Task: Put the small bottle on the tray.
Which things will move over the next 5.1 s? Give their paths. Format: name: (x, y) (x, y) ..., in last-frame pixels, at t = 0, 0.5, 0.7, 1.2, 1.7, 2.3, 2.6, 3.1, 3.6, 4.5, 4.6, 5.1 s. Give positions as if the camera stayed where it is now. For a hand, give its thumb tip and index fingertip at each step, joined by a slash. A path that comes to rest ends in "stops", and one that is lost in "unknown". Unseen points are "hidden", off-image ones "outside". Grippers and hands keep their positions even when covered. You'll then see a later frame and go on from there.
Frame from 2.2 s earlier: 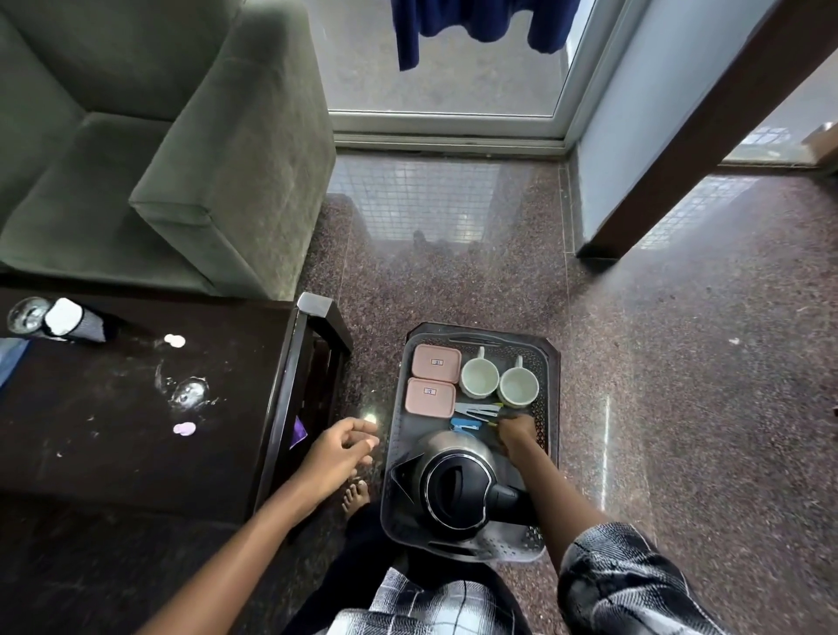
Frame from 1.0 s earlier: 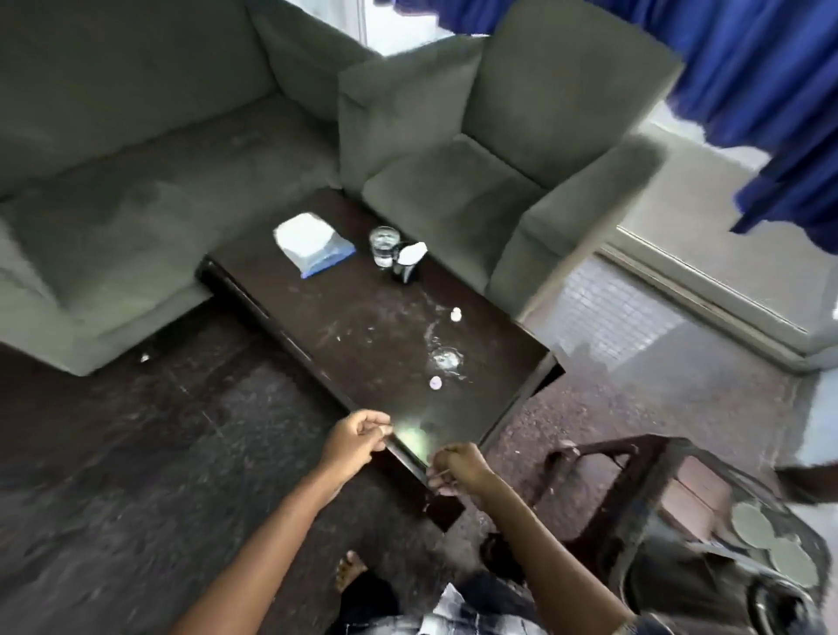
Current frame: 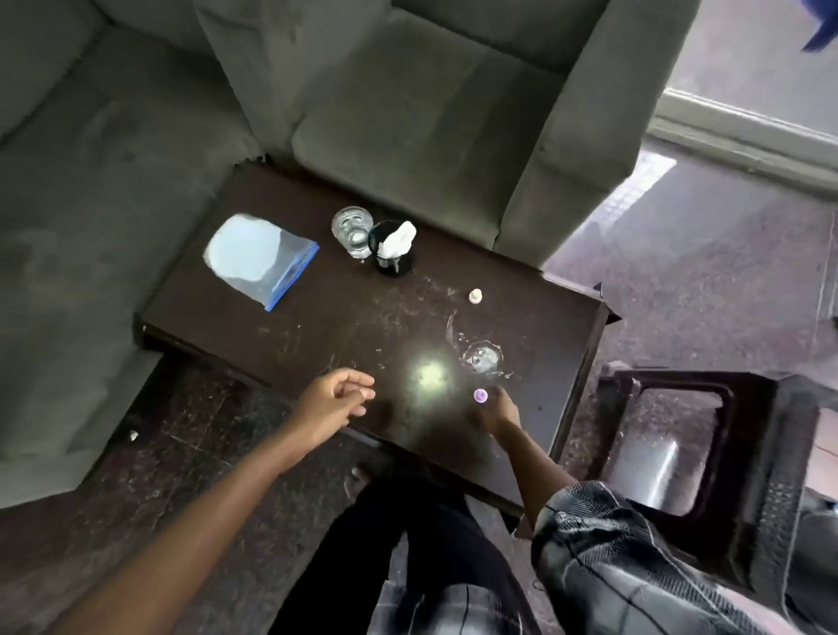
small purple bottle: (481, 395) (417, 361) (368, 343) (349, 313) (368, 306) (422, 381) (501, 520) outside outside outside outside outside
small white bottle: (475, 296) (475, 296) (475, 296) (475, 294) (449, 306) (468, 437) (542, 584) outside outside outside outside outside
left hand: (362, 389)/(374, 384) (361, 384)/(369, 351) (388, 353)/(387, 346) (363, 310)/(364, 309) (382, 310)/(382, 299) (418, 411)/(429, 381) (494, 550)/(510, 533) outside outside outside outside outside
right hand: (481, 408)/(480, 398) (419, 362)/(419, 358) (374, 336)/(374, 332) (463, 314)/(469, 309) (458, 313)/(451, 302) (479, 431)/(468, 425) (568, 588)/(560, 576) outside outside outside outside outside

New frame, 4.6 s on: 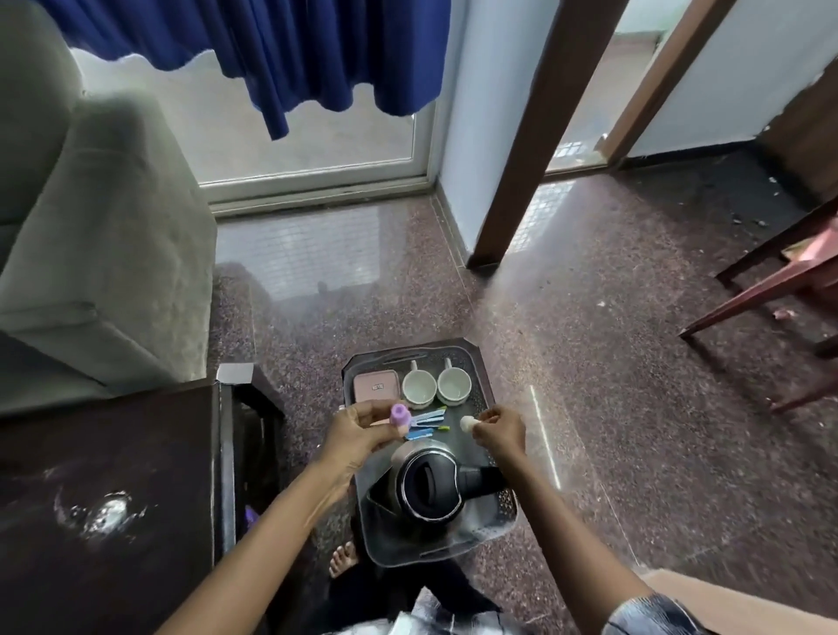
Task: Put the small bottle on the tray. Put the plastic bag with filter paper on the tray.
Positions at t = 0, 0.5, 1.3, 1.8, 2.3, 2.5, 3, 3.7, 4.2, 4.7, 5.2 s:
small purple bottle: (401, 416) (410, 414) (439, 414) (439, 427) (440, 435) (440, 436) (440, 436) hidden hidden hidden hidden
small white bottle: (469, 424) (453, 412) (453, 414) (453, 416) (453, 416) (453, 416) hidden hidden hidden hidden hidden
left hand: (405, 434)/(403, 407) (416, 432)/(412, 405) (438, 428)/(425, 393) (404, 425)/(411, 408) (384, 443)/(391, 424) (385, 437)/(393, 419) (320, 455)/(326, 438) outside outside outside outside
right hand: (473, 430)/(476, 424) (455, 409)/(457, 411) (439, 417)/(442, 413) (456, 437)/(455, 438) (434, 440)/(448, 440) (456, 450)/(455, 442) (414, 409)/(411, 411) outside outside outside outside

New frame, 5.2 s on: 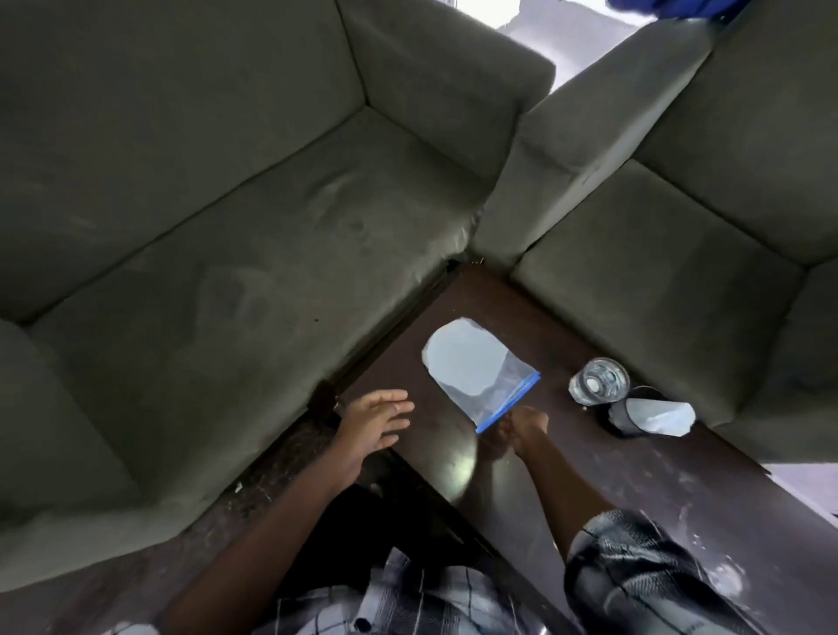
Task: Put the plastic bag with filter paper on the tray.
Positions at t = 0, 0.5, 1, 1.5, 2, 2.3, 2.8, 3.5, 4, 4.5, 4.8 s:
zip bag with white filter paper: (477, 371) (465, 363) (466, 363) (502, 415) (667, 486) (731, 505) (771, 498) (761, 505) (823, 475) (823, 449) (806, 451)
left hand: (398, 400)/(409, 395) (349, 365)/(361, 359) (353, 381)/(367, 376) (455, 369)/(469, 357) (744, 475)/(738, 413) outside outside outside outside outside/(833, 345) (803, 415)/outside
right hand: (510, 420)/(505, 416) (486, 412)/(492, 408) (466, 401)/(472, 404) (534, 408)/(544, 403) outside outside outside outside outside outside outside

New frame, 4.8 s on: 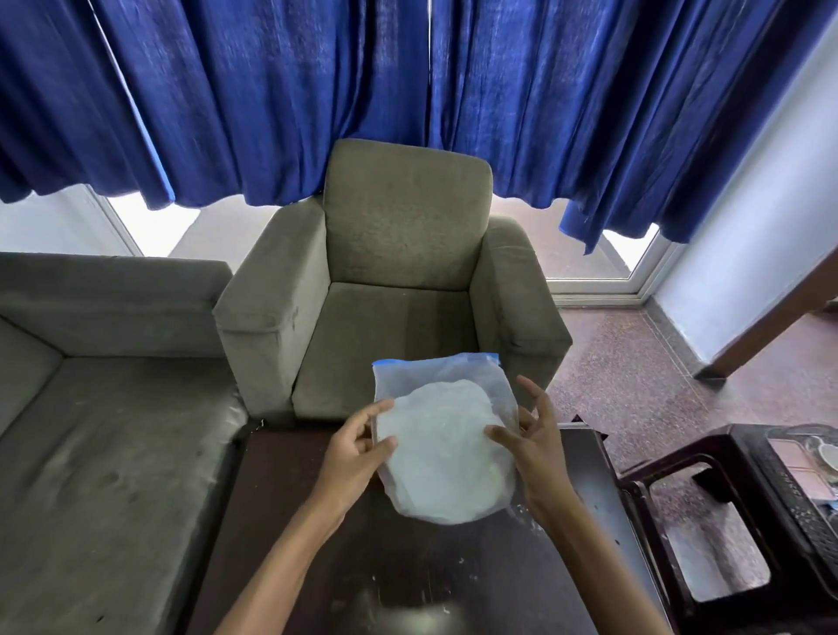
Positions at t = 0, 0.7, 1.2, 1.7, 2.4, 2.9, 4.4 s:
zip bag with white filter paper: (444, 439) (441, 452) (437, 420) (436, 474) (531, 521) outside outside
left hand: (401, 437)/(396, 402) (408, 455)/(387, 450) (413, 457)/(406, 438) (399, 425)/(422, 437) (501, 444)/(522, 469) (825, 593)/outside outside
right hand: (479, 433)/(510, 380) (489, 432)/(485, 427) (490, 421)/(448, 429) (456, 448)/(449, 441) (591, 488)/(557, 481) outside outside

